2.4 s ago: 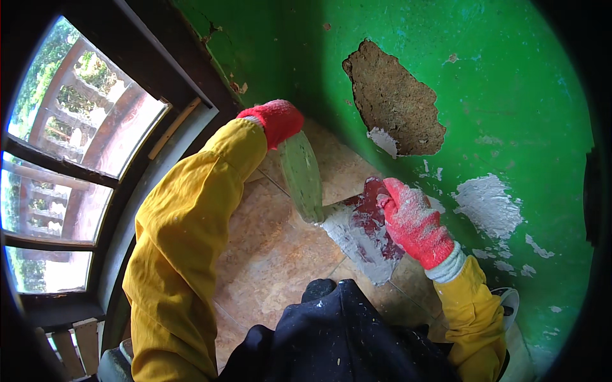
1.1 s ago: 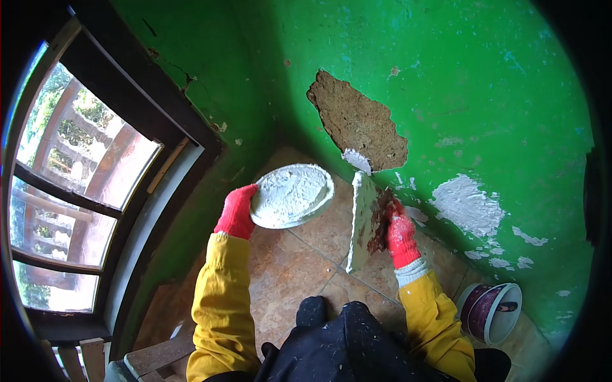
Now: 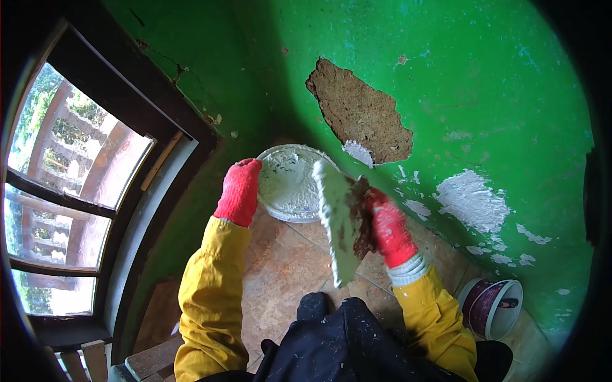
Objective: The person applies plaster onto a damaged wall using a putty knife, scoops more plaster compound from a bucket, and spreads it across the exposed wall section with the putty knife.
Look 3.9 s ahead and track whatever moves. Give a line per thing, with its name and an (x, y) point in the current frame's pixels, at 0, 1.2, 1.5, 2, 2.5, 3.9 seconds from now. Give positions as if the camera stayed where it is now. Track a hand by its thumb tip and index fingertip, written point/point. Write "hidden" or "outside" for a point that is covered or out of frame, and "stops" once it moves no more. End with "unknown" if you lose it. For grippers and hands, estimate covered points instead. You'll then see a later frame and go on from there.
round plaster-covered bucket lid: (292, 183) (296, 178) (291, 189) (290, 187) (289, 188) (278, 180)
wide red plastic scraper: (344, 222) (339, 233) (351, 208) (322, 210) (317, 214) (292, 136)
left hand: (258, 160)/(260, 162) (268, 153)/(266, 154) (256, 179)/(259, 178) (255, 192)/(262, 186) (254, 195)/(259, 188) (257, 183)/(260, 181)
right hand: (376, 196)/(371, 188) (360, 205)/(360, 197) (373, 197)/(371, 178) (359, 211)/(350, 182) (357, 209)/(341, 190) (301, 156)/(306, 156)

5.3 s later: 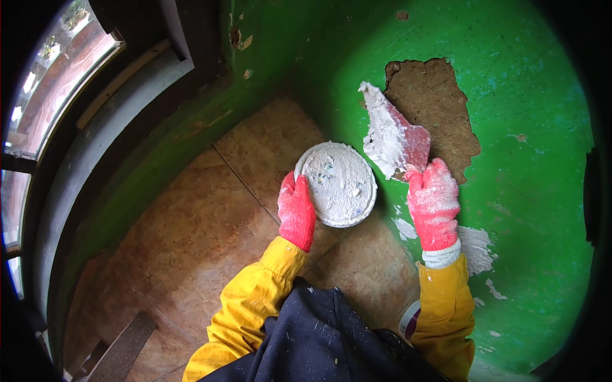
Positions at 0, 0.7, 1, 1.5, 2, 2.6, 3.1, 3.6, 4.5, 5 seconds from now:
round plaster-covered bucket lid: (335, 184) (313, 201) (316, 201) (326, 194) (337, 197) (344, 194) (343, 195) (337, 192) (283, 232) (263, 233)
wide red plastic scraper: (395, 138) (366, 179) (374, 170) (392, 167) (404, 196) (414, 191) (409, 193) (414, 193) (386, 209) (374, 188)
left hand: (300, 175)/(298, 170) (275, 202)/(273, 194) (276, 203)/(275, 194) (287, 193)/(286, 184) (303, 193)/(302, 184) (312, 186)/(309, 179) (310, 188)/(308, 180) (302, 186)/(301, 179) (242, 228)/(246, 216) (224, 227)/(229, 217)
right hand: (412, 172)/(422, 175) (377, 223)/(383, 194) (382, 212)/(389, 187) (403, 217)/(413, 191) (417, 225)/(421, 207) (429, 210)/(432, 206) (424, 221)/(427, 215) (424, 213)/(431, 211) (382, 240)/(398, 247) (364, 223)/(376, 225)

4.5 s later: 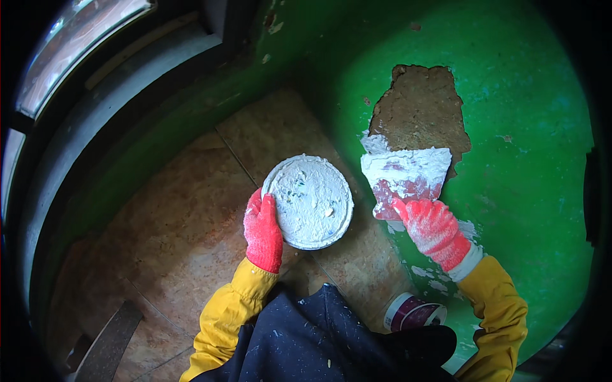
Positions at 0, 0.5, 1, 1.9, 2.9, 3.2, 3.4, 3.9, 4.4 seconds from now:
round plaster-covered bucket lid: (307, 202) (288, 202) (301, 204) (315, 194) (333, 193) (335, 195) (339, 197) (347, 199) (355, 203)
wide red plastic scraper: (405, 180) (392, 164) (398, 182) (398, 173) (412, 186) (403, 177) (411, 189) (466, 192) (459, 140)
left hand: (268, 195)/(269, 186) (249, 195)/(251, 186) (264, 196)/(265, 187) (280, 187)/(279, 180) (303, 183)/(302, 177) (302, 185)/(300, 178) unknown
right hand: (402, 208)/(416, 213) (382, 195)/(392, 197) (393, 212)/(409, 215) (413, 189)/(418, 189) (429, 208)/(431, 205) (417, 194)/(420, 196) (426, 203)/(429, 205) (471, 241)/(471, 213) (453, 169)/(455, 165)

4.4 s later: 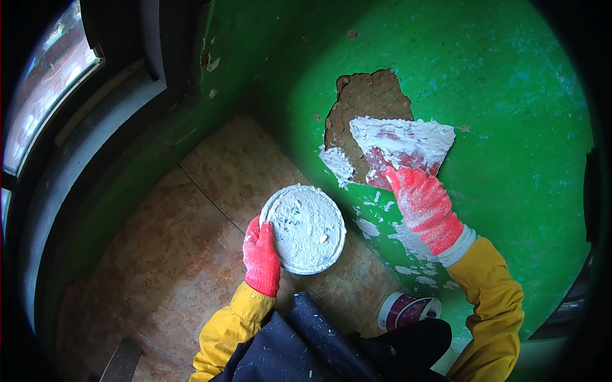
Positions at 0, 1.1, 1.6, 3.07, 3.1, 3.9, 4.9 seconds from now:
round plaster-covered bucket lid: (302, 229) (297, 221) (335, 243) (340, 216) (343, 217) (385, 243) (360, 239)
wide red plastic scraper: (402, 149) (417, 199) (433, 219) (422, 273) (420, 277) (430, 276) (454, 237)
left hand: (267, 225)/(267, 215) (251, 219)/(254, 208) (297, 232)/(305, 222) (329, 240)/(323, 222) (334, 244)/(327, 225) (420, 301)/(408, 280) (375, 253)/(371, 238)
right hand: (399, 180)/(401, 175) (452, 230)/(450, 205) (459, 229)/(453, 218) (453, 299)/(460, 297) (449, 303)/(454, 301) (452, 309)/(459, 306) (470, 268)/(475, 265)

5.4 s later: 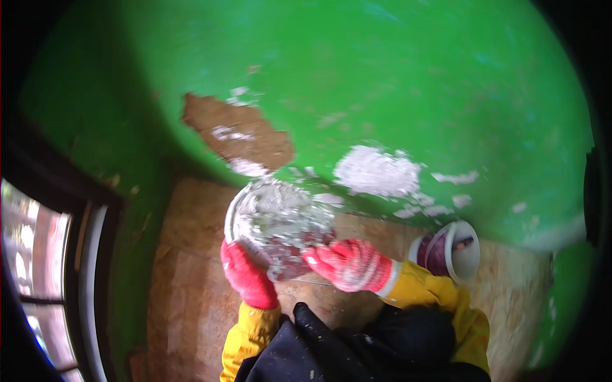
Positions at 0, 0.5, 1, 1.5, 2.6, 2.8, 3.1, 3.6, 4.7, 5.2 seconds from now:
round plaster-covered bucket lid: (268, 222) (274, 247) (281, 253) hidden (283, 250) stops
wide red plastic scraper: (292, 234) (381, 243) (408, 247) (445, 256) stops
putty knife with black handle: (462, 244) (462, 244) (471, 234) (472, 241) (465, 266) (466, 270) (470, 268) (472, 270) (477, 269) (486, 263)
white and maroon plaster bucket: (447, 253) (447, 253) (447, 253) (450, 244) (454, 269) (454, 274) (453, 274) (455, 276) (455, 261) (454, 258)
left hand: (233, 250)/(230, 238) (341, 258)/(337, 250) (420, 231)/(412, 228) (488, 223)/(480, 221) (493, 245)/(499, 238) (495, 251)/(500, 244) (498, 253)/(502, 246) (503, 260)/(507, 252) (509, 256)/(512, 248) (502, 235)/(500, 232)
right hand: (324, 263)/(309, 248) (410, 282)/(406, 262) (488, 234)/(486, 226) (495, 247)/(493, 245) (489, 264)/(488, 265) (489, 266)/(488, 268) (495, 266)/(491, 269) (494, 268)/(490, 269) (499, 264)/(495, 262) (504, 275)/(504, 272)

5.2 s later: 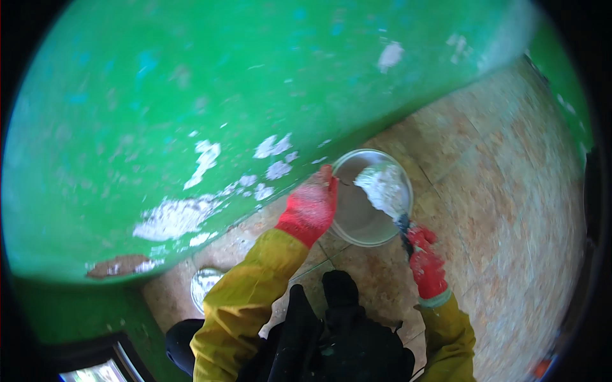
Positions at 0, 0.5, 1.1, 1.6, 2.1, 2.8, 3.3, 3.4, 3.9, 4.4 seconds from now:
wide red plastic scraper: (210, 284) (210, 284) (204, 305) (198, 310) (182, 323) (170, 329) (173, 329) (175, 330) (168, 332) (173, 325)
putty knife with black handle: (392, 204) (313, 272) (183, 329) (160, 335) (135, 337) (131, 348) (138, 345) (140, 345) (138, 341) (125, 337)
white and maroon plaster bucket: (366, 198) (358, 214) stops
left hand: (336, 181)/(333, 175) (157, 295)/(160, 292) (174, 343)/(178, 341) (167, 348)/(168, 344) (141, 361)/(142, 356) (126, 366)/(130, 366) (132, 368)/(134, 365) (134, 368)/(136, 365) (131, 370)/(134, 368) (127, 367)/(131, 365)
right hand: (413, 240)/(411, 230) (334, 319)/(331, 306) (193, 344)/(193, 335) (172, 347)/(167, 339) (147, 344)/(136, 341) (140, 350)/(129, 352) (148, 348)/(138, 350) (150, 348)/(140, 350) (150, 353)/(142, 346) (132, 345)/(133, 342)

